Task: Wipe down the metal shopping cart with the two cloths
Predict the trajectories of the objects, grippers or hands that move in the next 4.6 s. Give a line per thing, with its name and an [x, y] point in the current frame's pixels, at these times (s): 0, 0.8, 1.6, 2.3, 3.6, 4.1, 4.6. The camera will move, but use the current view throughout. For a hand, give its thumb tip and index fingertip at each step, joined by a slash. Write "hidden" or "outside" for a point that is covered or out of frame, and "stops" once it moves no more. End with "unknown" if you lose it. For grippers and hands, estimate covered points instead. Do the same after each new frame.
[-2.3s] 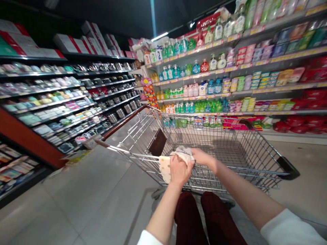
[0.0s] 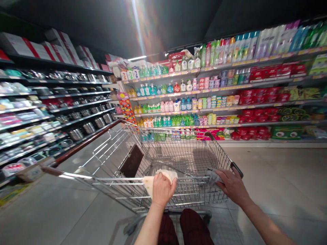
cream patterned cloth: [154, 181] [114, 183] [159, 182] [104, 179] [136, 180] [106, 183] [134, 183]
grey cloth: [214, 178] [218, 176] [194, 176] [220, 176] [211, 176] [221, 177] [208, 178]
left hand: [175, 178]/[169, 182] [136, 171]/[133, 178] [180, 177]/[175, 180] [118, 174]/[114, 182] [156, 178]/[151, 183] [122, 171]/[115, 183] [159, 170]/[152, 180]
right hand: [218, 179]/[215, 172] [221, 179]/[219, 171] [198, 180]/[195, 173] [221, 180]/[221, 172] [213, 180]/[211, 172] [221, 179]/[220, 173] [210, 181]/[208, 179]

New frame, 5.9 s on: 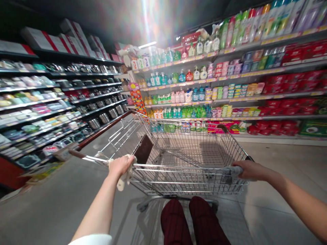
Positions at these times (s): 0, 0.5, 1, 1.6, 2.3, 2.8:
cream patterned cloth: [123, 175] [149, 170] [163, 170] [122, 171] [124, 169] [143, 164]
grey cloth: [233, 173] [216, 174] [196, 171] [230, 171] [229, 168] [221, 164]
left hand: [131, 158]/[128, 164] [174, 160]/[168, 168] [188, 160]/[180, 168] [139, 155]/[136, 162] [141, 153]/[137, 160] [161, 152]/[159, 156]
right hand: [241, 176]/[235, 174] [219, 176]/[215, 172] [198, 176]/[197, 171] [234, 174]/[231, 172] [234, 172]/[230, 170] [225, 170]/[222, 165]

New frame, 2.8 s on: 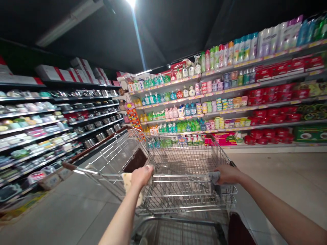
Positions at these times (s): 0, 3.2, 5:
metal shopping cart: [166, 171] [157, 188] [156, 202]
cream patterned cloth: [130, 183] [114, 185] [106, 198]
grey cloth: [215, 178] [211, 190] hidden
left hand: [151, 168]/[149, 173] [124, 175]/[119, 179] [117, 189]/[116, 191]
right hand: [219, 184]/[216, 180] [200, 161]/[199, 157] unknown

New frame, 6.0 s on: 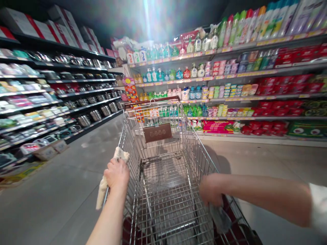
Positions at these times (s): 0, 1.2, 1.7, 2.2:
metal shopping cart: [165, 176] [167, 181] [168, 182] [169, 183]
grey cloth: [219, 215] [225, 189] [233, 207] [228, 215]
right hand: [208, 201]/[203, 202] [224, 192]/[219, 188] [234, 213]/[227, 202] [235, 221]/[230, 217]

